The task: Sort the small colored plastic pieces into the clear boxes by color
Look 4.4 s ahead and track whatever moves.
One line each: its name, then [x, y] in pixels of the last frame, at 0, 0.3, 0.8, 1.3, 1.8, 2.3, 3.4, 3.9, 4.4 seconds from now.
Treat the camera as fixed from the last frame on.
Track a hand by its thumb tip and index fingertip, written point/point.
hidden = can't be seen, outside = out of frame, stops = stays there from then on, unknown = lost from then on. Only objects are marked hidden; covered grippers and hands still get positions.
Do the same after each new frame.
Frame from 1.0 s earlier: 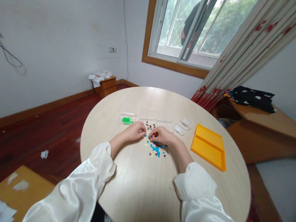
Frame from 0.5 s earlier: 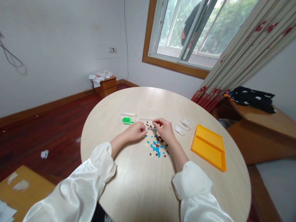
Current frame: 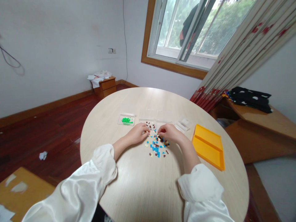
left hand: [149, 133]/[150, 134] [154, 136]/[153, 135] [154, 137]/[154, 137] [152, 130]/[153, 132] [142, 122]/[144, 122] [144, 124]/[145, 125] [154, 145]/[155, 145] [154, 145]/[156, 146] [154, 143]/[154, 144]
right hand: [160, 134]/[157, 136] [158, 135]/[157, 138] [161, 130]/[159, 133] [156, 125]/[155, 128] [156, 130]/[155, 133] [160, 141]/[156, 140] [160, 134]/[157, 136] [159, 146]/[157, 146] [160, 146]/[158, 145]

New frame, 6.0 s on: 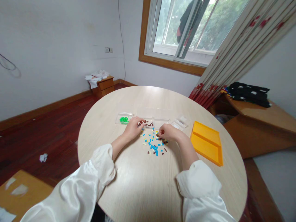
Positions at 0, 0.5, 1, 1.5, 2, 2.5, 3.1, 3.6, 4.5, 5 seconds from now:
small brown plastic piece: [148, 152] [148, 152] [148, 152] [148, 152] [148, 152] [148, 152] [148, 152] [148, 152] [148, 152] [148, 133]
left hand: [144, 124]/[145, 123] [145, 124]/[146, 123] [149, 129]/[150, 130] [149, 130]/[150, 132] [144, 125]/[146, 126] [144, 126]/[146, 126] [144, 126]/[146, 127] [146, 128]/[147, 129] [147, 154]/[147, 153] [147, 133]/[148, 134]
right hand: [162, 138]/[161, 139] [163, 138]/[160, 139] [163, 139]/[161, 140] [161, 138]/[159, 140] [153, 120]/[152, 120] [156, 121]/[153, 118] [156, 135]/[157, 136] [155, 130]/[156, 131] [156, 152]/[154, 153] [155, 151]/[154, 154]

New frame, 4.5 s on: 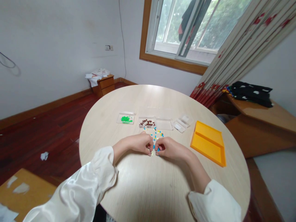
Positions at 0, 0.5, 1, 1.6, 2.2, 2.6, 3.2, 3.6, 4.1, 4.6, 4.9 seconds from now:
small brown plastic piece: [150, 152] [150, 133] [142, 121] hidden hidden hidden hidden hidden hidden hidden hidden
small brown plastic piece: [156, 152] [156, 151] [158, 126] hidden hidden hidden hidden hidden hidden hidden hidden
left hand: [150, 155]/[149, 153] [149, 133]/[150, 134] [141, 121]/[142, 122] [144, 121]/[142, 125] [157, 145]/[159, 147] [156, 146]/[159, 149] [156, 144]/[159, 148] [157, 143]/[158, 146] [153, 137]/[156, 139] [155, 134]/[159, 135] [158, 136]/[159, 136]
right hand: [158, 152]/[156, 153] [158, 151]/[156, 154] [158, 126]/[156, 128] [166, 135]/[163, 136] [167, 146]/[164, 146] [169, 145]/[165, 145] [171, 140]/[168, 139] [173, 138]/[172, 137] [176, 147]/[173, 146] [172, 144]/[171, 146] [168, 140]/[167, 142]

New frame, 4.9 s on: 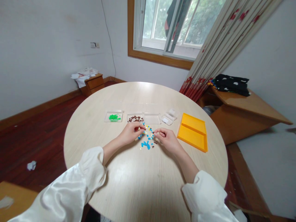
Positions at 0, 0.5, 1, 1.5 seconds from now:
left hand: [144, 130]/[146, 131] [146, 133]/[145, 134] [145, 133]/[145, 134] [148, 137]/[150, 136]
right hand: [153, 133]/[153, 135] [149, 133]/[149, 136] [147, 134]/[149, 137] [147, 136]/[148, 138]

